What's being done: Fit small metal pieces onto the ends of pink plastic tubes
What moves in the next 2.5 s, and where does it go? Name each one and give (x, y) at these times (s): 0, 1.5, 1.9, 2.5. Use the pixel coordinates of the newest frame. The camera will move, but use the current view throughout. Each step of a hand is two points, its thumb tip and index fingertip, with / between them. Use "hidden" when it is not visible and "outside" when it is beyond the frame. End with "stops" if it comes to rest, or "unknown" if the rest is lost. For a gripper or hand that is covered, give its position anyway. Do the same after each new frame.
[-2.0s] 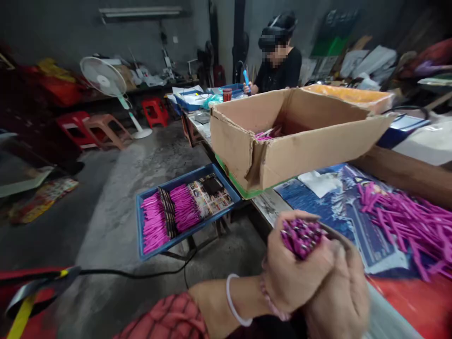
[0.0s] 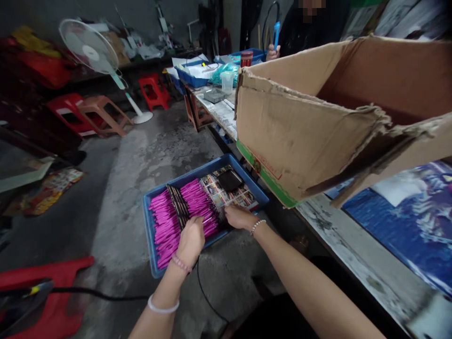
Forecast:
left hand: (208, 222)/(207, 216) outside outside outside

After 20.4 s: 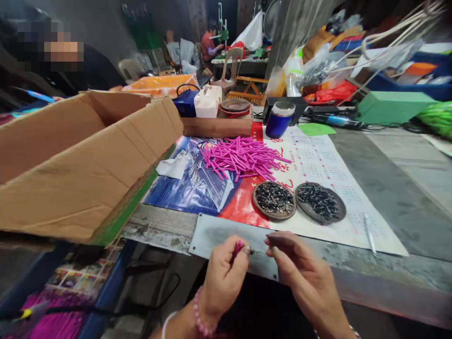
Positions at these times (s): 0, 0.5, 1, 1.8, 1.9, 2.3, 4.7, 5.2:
pink plastic tube: (239, 248) (244, 250) (264, 264) (260, 269) (263, 270) (264, 266) hidden (250, 246)
left hand: (246, 244)/(246, 261) (257, 248)/(258, 264) (263, 267)/(265, 274) (257, 269)/(256, 279) (257, 268)/(257, 277) (257, 268)/(259, 272) unknown
right hand: (272, 247)/(267, 237) (266, 259)/(255, 256) (276, 255)/(272, 258) (267, 268)/(256, 267) (268, 269)/(260, 267) (271, 261)/(274, 275) unknown

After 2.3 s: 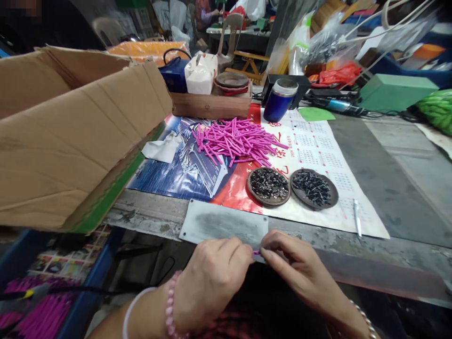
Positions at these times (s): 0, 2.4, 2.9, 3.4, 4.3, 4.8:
pink plastic tube: (256, 252) hidden (243, 233) (243, 234) (247, 236) (249, 239)

